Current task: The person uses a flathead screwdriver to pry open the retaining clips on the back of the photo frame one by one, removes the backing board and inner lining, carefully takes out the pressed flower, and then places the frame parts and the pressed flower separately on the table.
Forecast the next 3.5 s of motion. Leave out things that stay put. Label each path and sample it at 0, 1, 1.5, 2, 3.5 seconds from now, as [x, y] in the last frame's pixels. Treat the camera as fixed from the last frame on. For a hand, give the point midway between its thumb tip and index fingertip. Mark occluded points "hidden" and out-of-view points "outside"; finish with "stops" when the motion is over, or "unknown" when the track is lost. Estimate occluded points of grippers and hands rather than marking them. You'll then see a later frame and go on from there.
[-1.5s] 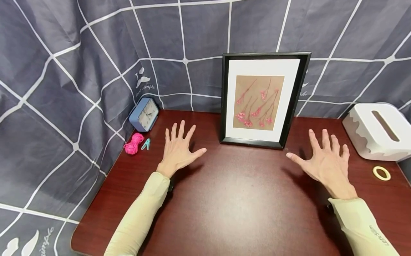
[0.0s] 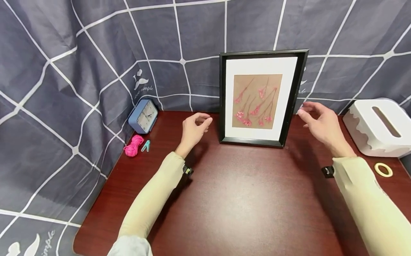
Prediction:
black photo frame: [256, 102] [256, 106] [259, 119] [254, 157] [248, 171]
left hand: [213, 118] [221, 107] [218, 118] [215, 145] [216, 167]
right hand: [303, 107] [296, 110] [301, 131] unknown

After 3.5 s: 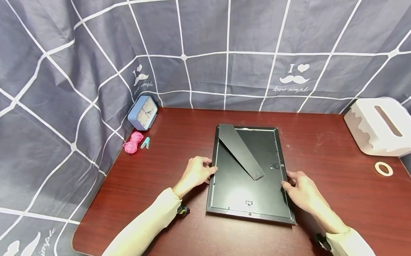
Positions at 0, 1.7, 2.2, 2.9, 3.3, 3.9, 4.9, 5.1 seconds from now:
yellow and black flathead screwdriver: hidden hidden hidden [313, 196] [240, 184] [230, 183] stops
left hand: [217, 165] [214, 178] stops

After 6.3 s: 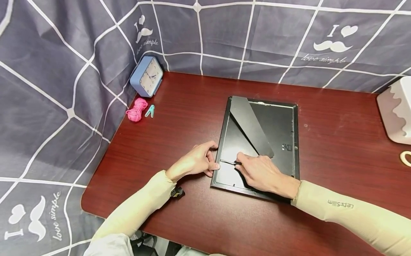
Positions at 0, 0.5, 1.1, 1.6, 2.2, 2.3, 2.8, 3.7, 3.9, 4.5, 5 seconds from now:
black photo frame: [260, 145] [260, 145] [260, 145] [260, 147] [262, 146] [263, 147] [270, 149] [273, 152] stops
yellow and black flathead screwdriver: [238, 163] [239, 162] [238, 163] [241, 163] [246, 150] [245, 147] [240, 144] stops
left hand: [221, 159] [221, 159] [221, 159] [221, 150] [228, 134] [228, 135] [228, 142] stops
right hand: [241, 166] [242, 166] [241, 166] [243, 165] [244, 155] [242, 150] [241, 147] [240, 150] stops

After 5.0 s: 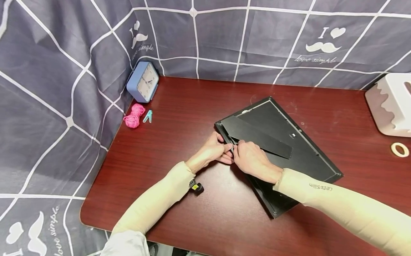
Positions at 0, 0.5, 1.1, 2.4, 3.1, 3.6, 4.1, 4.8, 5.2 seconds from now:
yellow and black flathead screwdriver: [238, 147] [239, 147] [238, 148] [235, 148] [236, 149] [236, 147] [235, 148] [264, 156] [281, 150]
left hand: [230, 143] [230, 143] [230, 143] [228, 144] [231, 143] [229, 143] [231, 142] [226, 120] [224, 129]
right hand: [239, 151] [240, 152] [239, 150] [237, 153] [239, 153] [239, 151] [237, 150] [264, 160] [278, 154]

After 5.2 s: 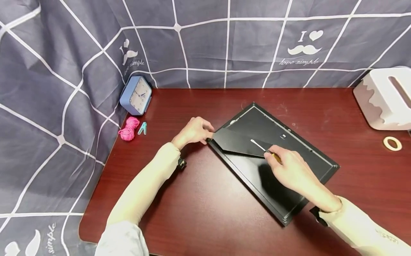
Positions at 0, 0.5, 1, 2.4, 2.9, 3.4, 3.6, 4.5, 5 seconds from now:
black photo frame: [268, 156] [273, 160] [273, 162] [272, 161] [272, 161] [273, 163] [273, 163] [263, 164] [265, 166]
yellow and black flathead screwdriver: [269, 152] [256, 144] [243, 142] [239, 141] [239, 140] [252, 142] [256, 144] [254, 149] [247, 159]
left hand: [216, 134] [215, 162] [221, 149] [223, 146] [224, 148] [229, 122] [239, 122] [219, 138] [215, 157]
right hand: [267, 156] [256, 148] [243, 146] [240, 144] [240, 145] [253, 146] [256, 146] [253, 153] [247, 162]

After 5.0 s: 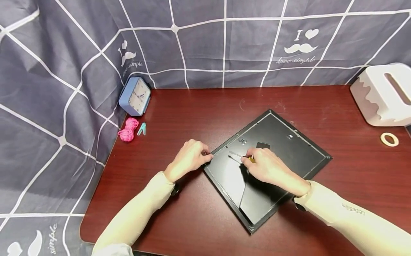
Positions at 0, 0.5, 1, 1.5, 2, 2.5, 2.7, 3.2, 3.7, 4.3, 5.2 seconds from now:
yellow and black flathead screwdriver: [246, 157] [243, 162] [241, 161] [240, 161] [241, 161] [240, 160] [240, 160] [247, 158] [259, 132] [253, 126] [253, 127]
left hand: [214, 156] [218, 168] [221, 167] [221, 167] [222, 168] [221, 169] [220, 169] [221, 162] [232, 136] stops
right hand: [245, 161] [244, 167] [243, 166] [244, 164] [244, 165] [244, 164] [244, 164] [249, 162] [261, 135] [257, 128] [255, 129]

